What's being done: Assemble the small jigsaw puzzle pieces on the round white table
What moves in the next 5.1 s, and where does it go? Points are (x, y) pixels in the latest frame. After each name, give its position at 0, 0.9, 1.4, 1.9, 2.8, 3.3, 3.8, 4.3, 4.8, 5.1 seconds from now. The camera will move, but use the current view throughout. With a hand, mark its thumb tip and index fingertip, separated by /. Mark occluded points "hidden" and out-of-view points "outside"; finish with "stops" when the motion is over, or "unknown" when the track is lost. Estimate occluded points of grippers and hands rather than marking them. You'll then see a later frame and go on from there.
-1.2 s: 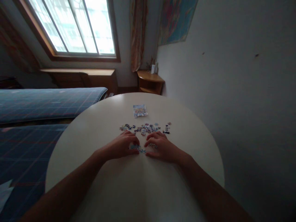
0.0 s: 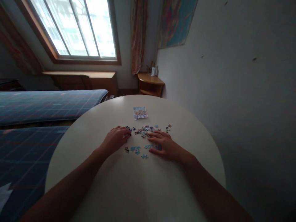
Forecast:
left hand: (128, 136)/(131, 135) (137, 139)/(140, 133) (138, 139)/(141, 133) (141, 144)/(145, 136) (140, 144)/(144, 137) (135, 148)/(138, 140) (135, 142)/(137, 140) stops
right hand: (150, 151)/(147, 139) (154, 141)/(155, 128) (155, 136)/(155, 127) (156, 136)/(154, 127) (158, 134)/(155, 126) (154, 130)/(154, 124) (155, 129)/(153, 124) (156, 129)/(153, 123) (156, 130)/(157, 130) (156, 130)/(156, 130)

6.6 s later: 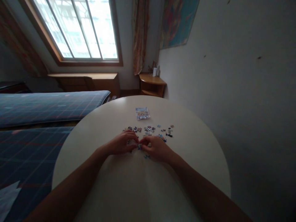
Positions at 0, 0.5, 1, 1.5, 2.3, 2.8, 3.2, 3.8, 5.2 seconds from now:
left hand: (137, 146)/(139, 145) (138, 143)/(138, 146) (136, 147)/(136, 150) (136, 148)/(135, 149) (138, 150)/(137, 147) (138, 146)/(139, 143) (141, 150)/(142, 145) (139, 153)/(139, 149) (139, 156)/(138, 150)
right hand: (142, 147)/(139, 146) (141, 143)/(141, 144) (142, 148)/(141, 148) (143, 147)/(141, 148) (144, 151)/(140, 151) (153, 143)/(150, 144) (153, 149)/(151, 146) (152, 150)/(151, 149) (148, 155)/(145, 154)

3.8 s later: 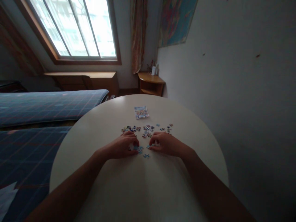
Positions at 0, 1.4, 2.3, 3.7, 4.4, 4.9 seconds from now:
left hand: (138, 152)/(138, 148) (138, 155)/(137, 149) (140, 154)/(138, 149) (143, 154)/(144, 148) stops
right hand: (151, 149)/(150, 147) (147, 154)/(144, 153) (147, 152)/(145, 154) (156, 141)/(153, 140) (162, 137)/(163, 135) (151, 147)/(152, 144)

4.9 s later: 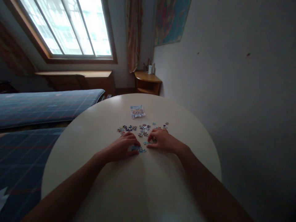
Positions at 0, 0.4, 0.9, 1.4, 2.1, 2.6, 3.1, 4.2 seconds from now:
light blue puzzle piece: (146, 144) (145, 145) (145, 146) (143, 147) (145, 144) (145, 144) (142, 146) (141, 148)
left hand: (138, 153)/(140, 148) (138, 153)/(140, 148) (139, 153)/(140, 148) (139, 153)/(140, 148) (139, 153)/(140, 148) (139, 153)/(140, 148) (137, 144)/(137, 146) (135, 154)/(137, 156)
right hand: (147, 146)/(149, 143) (147, 146)/(148, 144) (148, 146)/(145, 145) (146, 145)/(144, 146) (148, 143)/(146, 143) (148, 142)/(145, 142) (143, 144)/(142, 143) (143, 145)/(139, 141)

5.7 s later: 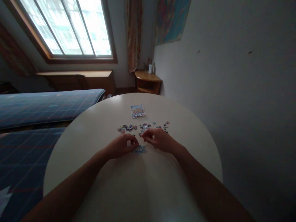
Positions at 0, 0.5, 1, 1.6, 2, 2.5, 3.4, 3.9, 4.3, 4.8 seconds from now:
blue patterned puzzle section: hidden hidden hidden hidden (155, 145) (154, 145) (153, 148) (150, 148) stops
left hand: (137, 145)/(137, 147) (141, 145)/(141, 142) (141, 150)/(143, 147) (141, 149)/(144, 147) (142, 152)/(147, 148) (142, 150)/(147, 146) stops
right hand: (144, 139)/(142, 139) (146, 142)/(144, 142) (150, 145)/(148, 146) (148, 144)/(146, 145) (156, 146)/(155, 142) (155, 149)/(153, 144) (155, 151)/(155, 145) (152, 152)/(153, 145) stops

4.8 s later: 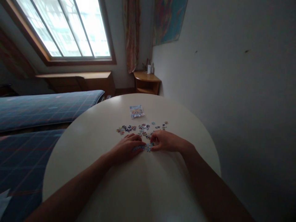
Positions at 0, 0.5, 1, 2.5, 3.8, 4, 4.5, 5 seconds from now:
blue patterned puzzle section: (149, 147) (149, 148) (149, 149) (149, 150) (146, 156) (146, 156) (147, 152) (148, 147)
left hand: (142, 149)/(147, 146) (142, 150)/(147, 146) (142, 150)/(147, 146) (146, 159)/(150, 156) (140, 151)/(143, 149) stops
right hand: (152, 150)/(152, 144) (151, 150)/(151, 144) (150, 152)/(151, 146) (151, 147)/(151, 145) (149, 161)/(146, 155) (150, 161)/(145, 157) (150, 157)/(147, 153) (148, 152)/(146, 147)

